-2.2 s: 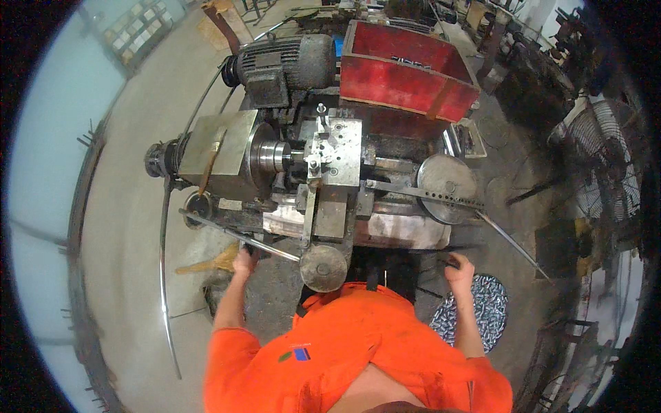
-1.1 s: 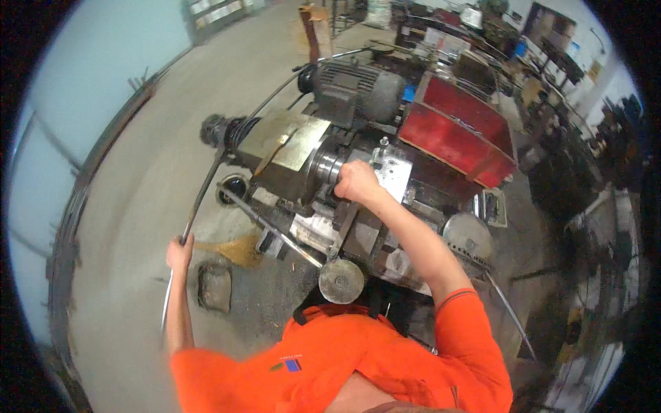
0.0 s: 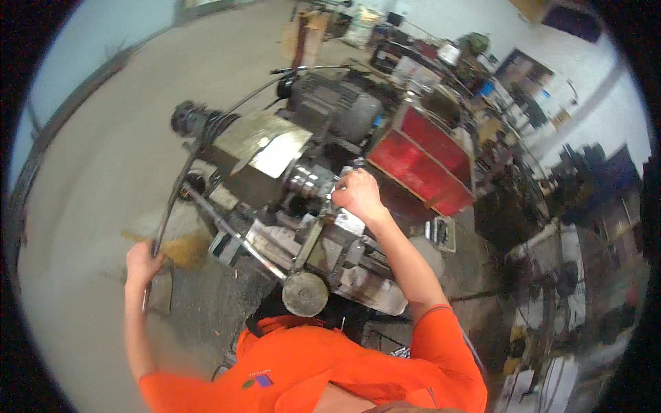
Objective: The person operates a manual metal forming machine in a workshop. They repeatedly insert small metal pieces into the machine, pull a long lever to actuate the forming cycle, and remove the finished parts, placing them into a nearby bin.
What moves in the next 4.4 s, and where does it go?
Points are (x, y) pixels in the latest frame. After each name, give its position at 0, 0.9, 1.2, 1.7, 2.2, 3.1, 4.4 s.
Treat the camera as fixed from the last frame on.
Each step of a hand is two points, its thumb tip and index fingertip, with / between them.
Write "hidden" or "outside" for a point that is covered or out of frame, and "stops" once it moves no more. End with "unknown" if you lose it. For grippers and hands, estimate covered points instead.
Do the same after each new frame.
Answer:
long steel clamping lever: (159, 237) (159, 206) (147, 196) (148, 194) (143, 202) (165, 198) (182, 253)
small metal sleeve: hidden hidden hidden hidden hidden (401, 360) (338, 280)
left hand: (163, 255)/(152, 251) (161, 217)/(158, 221) (154, 202)/(155, 203) (153, 200)/(154, 199) (148, 202)/(152, 203) (166, 210)/(161, 199) (359, 273)/(345, 284)
right hand: (339, 194)/(339, 190) (430, 221)/(436, 203) (455, 324)/(461, 315) (413, 370)/(413, 371) (406, 376)/(407, 374) (408, 363)/(414, 352) (357, 306)/(355, 290)

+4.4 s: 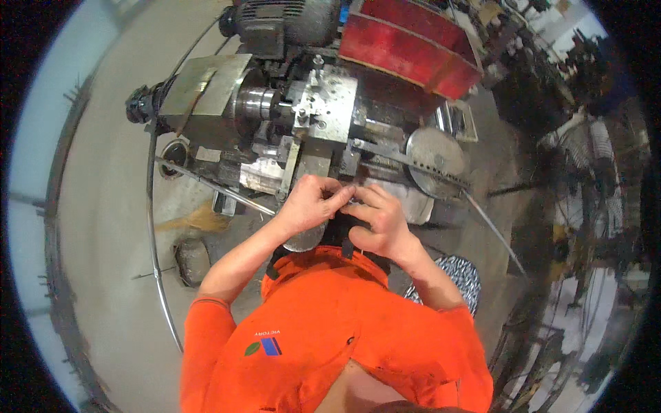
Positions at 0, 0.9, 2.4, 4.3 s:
long steel clamping lever: (152, 232) (154, 234) (131, 224) (131, 224)
small metal sleeve: (351, 197) (285, 110) stops
left hand: (350, 189)/(340, 205) (164, 251)/(152, 243) (208, 201)/(208, 196) (179, 176)/(187, 182)
right hand: (357, 229)/(349, 210) (291, 118)/(289, 113) (467, 212)/(474, 193) (479, 232)/(501, 220)

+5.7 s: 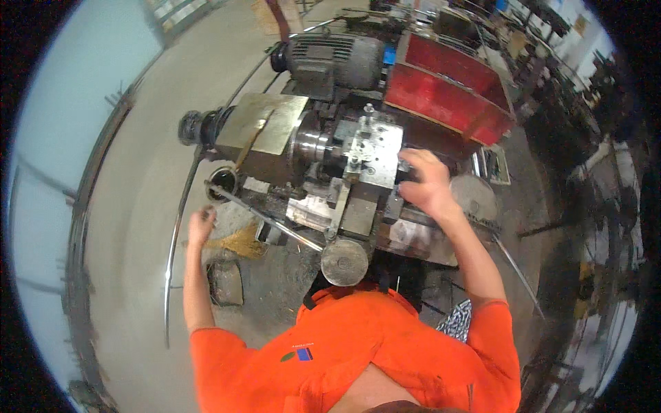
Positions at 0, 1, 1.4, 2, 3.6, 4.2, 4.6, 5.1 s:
long steel clamping lever: (172, 243) (199, 245) (197, 243) (211, 230) stops
small metal sleeve: (338, 152) (325, 148) (404, 107) hidden hidden hidden hidden hidden
small metal sleeve: hidden hidden hidden hidden hidden (400, 237) (398, 234) (352, 183)
left hand: (212, 215)/(210, 210) (200, 248)/(194, 260) (206, 253)/(195, 256) (294, 214)/(294, 202) (287, 205)/(284, 204) (395, 231)/(397, 244) (398, 228)/(394, 238) (291, 207)/(285, 195)
right hand: (406, 185)/(402, 156) (331, 164)/(336, 158) (403, 121)/(402, 110) (537, 182)/(536, 152) (467, 318)/(471, 318) (409, 273)/(405, 246) (399, 263)/(395, 243) (365, 212)/(355, 195)

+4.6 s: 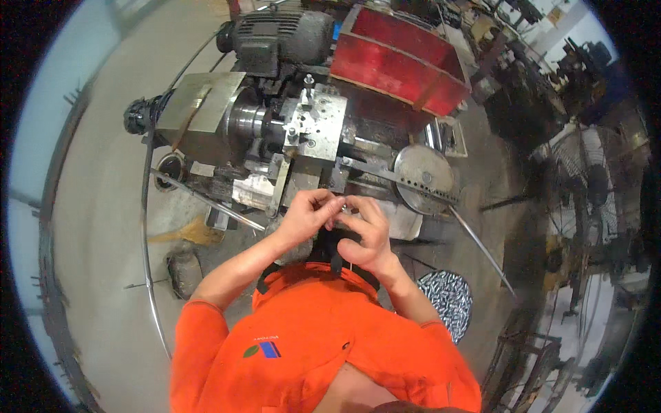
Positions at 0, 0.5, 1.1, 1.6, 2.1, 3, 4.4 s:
long steel clamping lever: (145, 246) (145, 246) (149, 234) (126, 223) (127, 232) stops
long feed lever with large disc: (483, 248) (483, 248) (483, 248) (483, 248) (483, 248) (475, 259) (486, 245)
small metal sleeve: (344, 208) (293, 157) (279, 125) stops
left hand: (342, 201)/(340, 211) (230, 185)/(226, 172) (161, 249)/(152, 255) (121, 248)/(118, 247) (150, 208)/(144, 206) (168, 185)/(173, 188) (187, 176)/(192, 183)
right hand: (346, 238)/(340, 217) (306, 185)/(295, 167) (282, 140)/(283, 133) (283, 141)/(285, 136) (324, 148)/(313, 130) (467, 261)/(474, 261) (479, 243)/(488, 233)

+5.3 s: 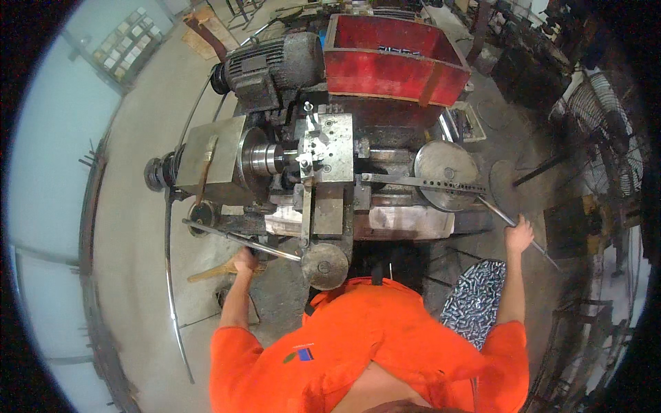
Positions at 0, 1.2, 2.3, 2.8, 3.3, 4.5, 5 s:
long steel clamping lever: (169, 281) (190, 282) (190, 250) (190, 250) (190, 250) (190, 250) (188, 285)
small metal sleeve: hidden hidden hidden (479, 268) (468, 255) (296, 205) (291, 155)
left hand: (259, 253)/(249, 252) (196, 290)/(198, 301) (262, 222)/(258, 220) (259, 221)/(255, 219) (264, 218)/(265, 217) (295, 211)/(294, 217) (184, 279)/(175, 272)
right hand: (510, 229)/(521, 216) (289, 179)/(292, 169) (504, 248)/(505, 237) (473, 285)/(477, 271) (467, 274)/(468, 259) (320, 229)/(299, 220) (301, 169)/(298, 161)

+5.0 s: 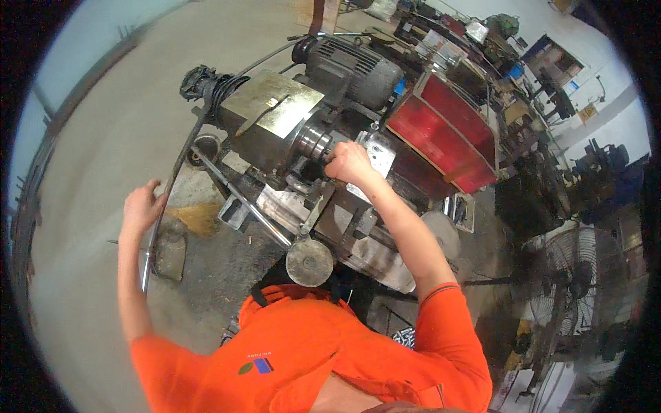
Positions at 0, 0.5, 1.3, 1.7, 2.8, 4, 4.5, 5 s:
long steel clamping lever: (163, 204) (161, 211) (134, 191) stops
long feed lever with large disc: (468, 321) (468, 321) (468, 321) (468, 321) (405, 329) (463, 318) (465, 317) (469, 319)
left hand: (163, 197)/(157, 184) (165, 224)/(157, 225) (167, 179)/(164, 171) (214, 209)/(214, 204) (212, 160)/(208, 166) (225, 211)/(218, 204) (225, 219)/(219, 210) (201, 202)/(201, 198)
right hand: (333, 169)/(332, 161) (330, 167)/(327, 158) (382, 192)/(380, 175) (445, 276)/(448, 264) (390, 341)/(391, 331) (451, 316)/(467, 310) (452, 313)/(466, 310) (435, 247)/(446, 227)

